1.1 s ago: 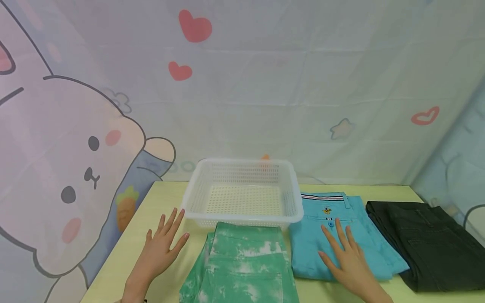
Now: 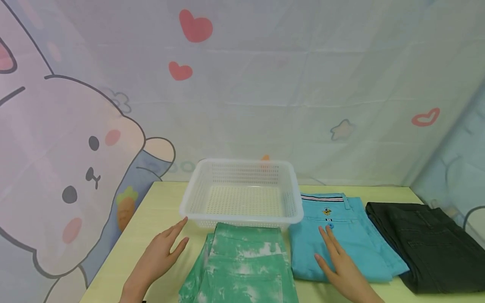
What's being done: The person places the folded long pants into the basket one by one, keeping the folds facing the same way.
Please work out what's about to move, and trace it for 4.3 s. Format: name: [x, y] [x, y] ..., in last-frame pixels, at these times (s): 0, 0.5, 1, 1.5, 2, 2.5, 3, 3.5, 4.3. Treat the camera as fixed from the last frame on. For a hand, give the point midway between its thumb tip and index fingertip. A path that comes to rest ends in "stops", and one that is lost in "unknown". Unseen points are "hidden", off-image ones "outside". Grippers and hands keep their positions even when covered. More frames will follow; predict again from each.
left hand: [190, 224] [194, 227] [194, 233] [197, 241] [199, 245] [204, 249] [207, 253] stops
right hand: [309, 232] [306, 236] [302, 240] [298, 247] [291, 255] [290, 262] [291, 264] [287, 269] [286, 269]

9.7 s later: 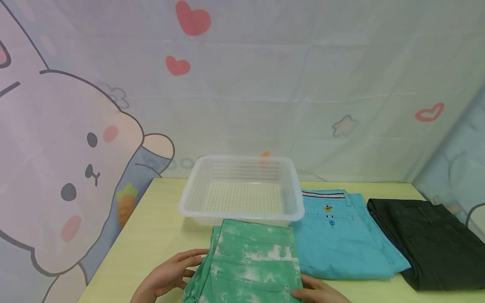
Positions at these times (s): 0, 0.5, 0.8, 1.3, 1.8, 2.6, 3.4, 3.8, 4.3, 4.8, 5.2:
green tie-dye folded pants: [250, 272] [251, 271] [251, 271] [252, 271] [255, 267] [255, 263] [257, 257] [257, 256] [258, 253] [258, 249] [259, 245]
right hand: [285, 273] [284, 273] [286, 273] [287, 271] [291, 268] [291, 265] [292, 258] [293, 255] [294, 260] [296, 257] [298, 249]

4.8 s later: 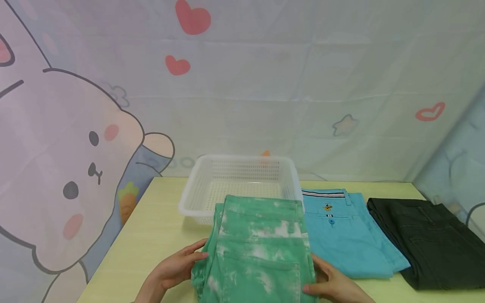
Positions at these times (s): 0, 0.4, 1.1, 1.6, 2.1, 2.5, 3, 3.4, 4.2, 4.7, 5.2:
green tie-dye folded pants: [258, 248] [259, 245] [260, 244] [261, 240] [263, 237] [263, 235] [264, 233] [264, 233] [265, 231] [263, 225] [262, 220]
left hand: [213, 240] [213, 238] [211, 236] [210, 235] [213, 234] [215, 231] [219, 234] [219, 235] [221, 237] [219, 231] [218, 225]
right hand: [296, 256] [298, 248] [301, 249] [302, 249] [303, 247] [304, 243] [305, 242] [305, 241] [305, 241] [304, 234] [302, 229]

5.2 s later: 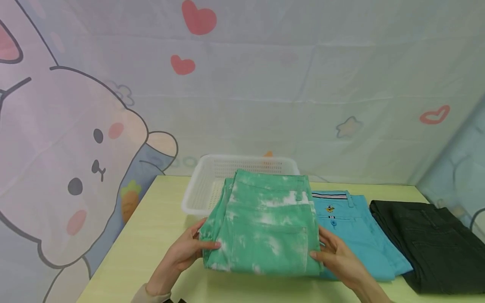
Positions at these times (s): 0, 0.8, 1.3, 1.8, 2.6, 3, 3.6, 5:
green tie-dye folded pants: [264, 220] [264, 210] [263, 206] [263, 200] [262, 194] [262, 192] [260, 187] [256, 181]
left hand: [221, 224] [221, 217] [220, 213] [221, 208] [220, 202] [221, 200] [221, 197] [216, 189]
right hand: [305, 229] [303, 219] [301, 215] [299, 209] [297, 203] [296, 200] [294, 196] [290, 187]

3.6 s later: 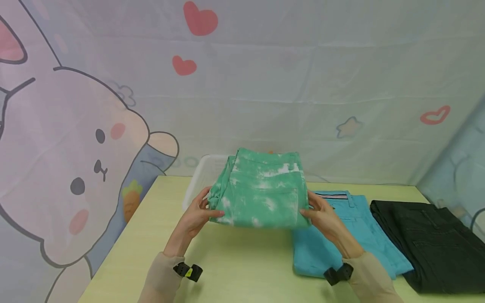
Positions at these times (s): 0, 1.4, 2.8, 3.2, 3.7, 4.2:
green tie-dye folded pants: [261, 187] [257, 181] [255, 179] [254, 180] stops
left hand: [222, 196] [216, 189] [215, 184] [217, 184] [218, 186] [219, 189]
right hand: [295, 195] [290, 187] [287, 184] [286, 184] [284, 186] [281, 186]

